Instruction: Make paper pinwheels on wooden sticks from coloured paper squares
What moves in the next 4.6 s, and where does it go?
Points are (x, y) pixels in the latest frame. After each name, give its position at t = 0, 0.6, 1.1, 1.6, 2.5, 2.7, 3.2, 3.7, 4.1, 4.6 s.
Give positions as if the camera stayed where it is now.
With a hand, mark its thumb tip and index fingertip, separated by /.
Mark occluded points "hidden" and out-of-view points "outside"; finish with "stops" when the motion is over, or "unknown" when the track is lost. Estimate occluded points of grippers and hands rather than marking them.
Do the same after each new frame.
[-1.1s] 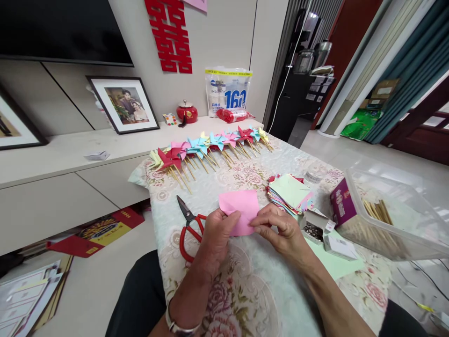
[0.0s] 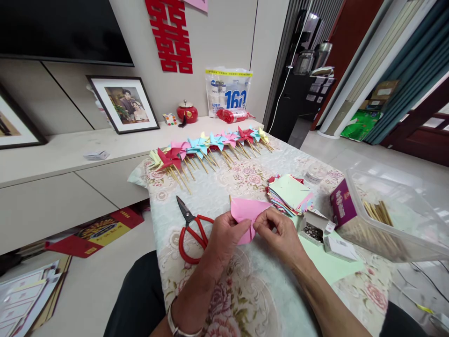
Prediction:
pink paper pinwheel: (248, 217) (249, 217) (250, 217) (255, 227) (260, 233) (260, 233) (263, 226) (259, 220) (256, 220) (252, 219)
left hand: (254, 222)/(251, 218) (254, 221)/(252, 220) (253, 222)/(251, 221) (255, 231)/(255, 233) (257, 239)/(257, 240) (257, 239)/(257, 241) (255, 219)/(256, 230) (263, 225)/(260, 221) (260, 222)/(256, 222) (256, 221)/(253, 220)
right hand: (256, 224)/(258, 230) (256, 223)/(258, 230) (255, 223)/(257, 230) (275, 212)/(271, 193) (267, 239)/(252, 207) (267, 240)/(252, 207) (267, 228)/(259, 201) (263, 220)/(263, 197) (259, 221)/(258, 204) (260, 217)/(259, 200)

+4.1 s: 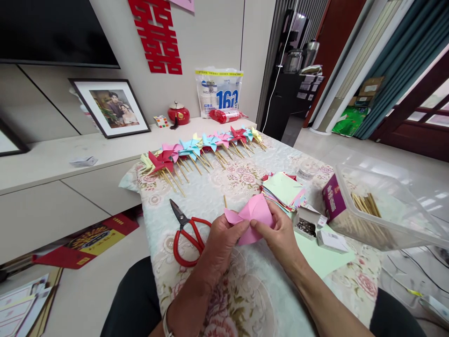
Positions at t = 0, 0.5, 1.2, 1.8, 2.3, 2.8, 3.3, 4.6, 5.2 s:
pink paper pinwheel: (250, 219) (246, 219) (237, 217) (241, 221) (243, 223) (244, 224) (244, 225) (253, 242) (252, 241)
left hand: (253, 221)/(250, 221) (249, 220)/(247, 219) (240, 217)/(239, 217) (242, 221)/(237, 226) (246, 223)/(240, 227) (247, 224)/(239, 228) (248, 225)/(239, 229) (252, 244)/(248, 248) (249, 247)/(249, 247)
right hand: (252, 220)/(252, 203) (253, 216)/(252, 199) (253, 226)/(245, 226) (250, 228)/(252, 234) (251, 227)/(254, 232) (253, 228)/(255, 233) (253, 228)/(256, 234) (255, 240)/(246, 209) (263, 244)/(241, 216)

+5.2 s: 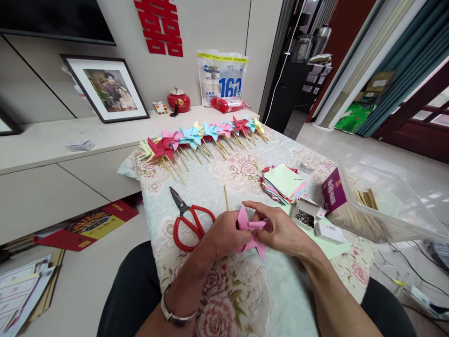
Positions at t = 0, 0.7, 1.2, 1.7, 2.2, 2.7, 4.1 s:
pink paper pinwheel: (251, 229) (252, 210) (248, 210) (244, 210) (239, 208) (237, 209) (241, 214)
left hand: (248, 235)/(248, 235) (258, 217)/(256, 210) (252, 212)/(250, 211) (246, 211)/(242, 213) (241, 207)/(239, 206) (242, 208)/(239, 210) (244, 214)/(239, 217)
right hand: (262, 233)/(242, 205) (254, 211)/(254, 188) (249, 212)/(247, 194) (251, 210)/(249, 194) (257, 214)/(251, 197) (252, 221)/(249, 221) (254, 217)/(253, 221)

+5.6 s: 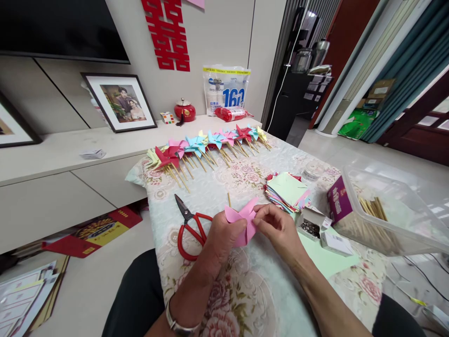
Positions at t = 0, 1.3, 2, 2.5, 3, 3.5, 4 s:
right hand: (255, 221)/(257, 222) (253, 225)/(254, 197) (316, 219)/(313, 227) (315, 225)/(310, 229) (313, 224)/(310, 228) (311, 223)/(306, 229) (312, 226)/(305, 228)

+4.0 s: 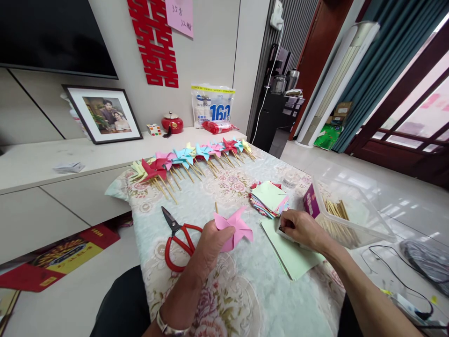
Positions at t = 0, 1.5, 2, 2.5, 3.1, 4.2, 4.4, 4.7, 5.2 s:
small metal thumbtack: hidden (248, 255) hidden hidden (247, 225) hidden hidden hidden hidden
right hand: (289, 228)/(284, 231) (263, 249)/(259, 256) (252, 257)/(250, 265) (248, 247)/(252, 254) (249, 226)/(252, 230) (248, 226)/(246, 233) stops

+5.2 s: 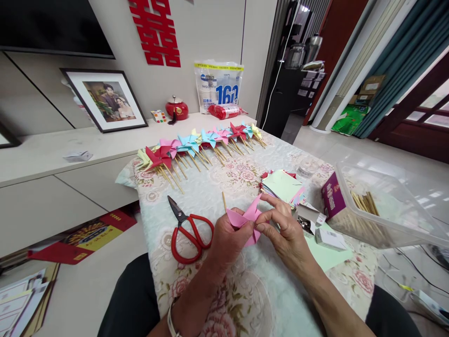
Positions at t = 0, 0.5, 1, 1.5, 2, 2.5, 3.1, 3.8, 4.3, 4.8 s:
pink paper pinwheel: (248, 220) (248, 221) (248, 221) (248, 221) (248, 221) (251, 221) (250, 222) (253, 224) (255, 225) (250, 218)
left hand: (256, 223)/(248, 226) (256, 223)/(247, 227) (255, 224)/(248, 227) (255, 224)/(247, 228) (255, 225)/(247, 228) (258, 225)/(249, 227) (258, 225)/(250, 227) (259, 224)/(247, 228) (263, 226)/(254, 227) (257, 220)/(249, 214)
right hand: (257, 221)/(256, 227) (257, 221)/(260, 231) (258, 221)/(259, 230) (257, 222)/(259, 231) (257, 222)/(257, 228) (256, 221)/(259, 196) (256, 221)/(258, 199) (256, 221)/(258, 199) (259, 219)/(261, 199) (268, 213)/(267, 197)

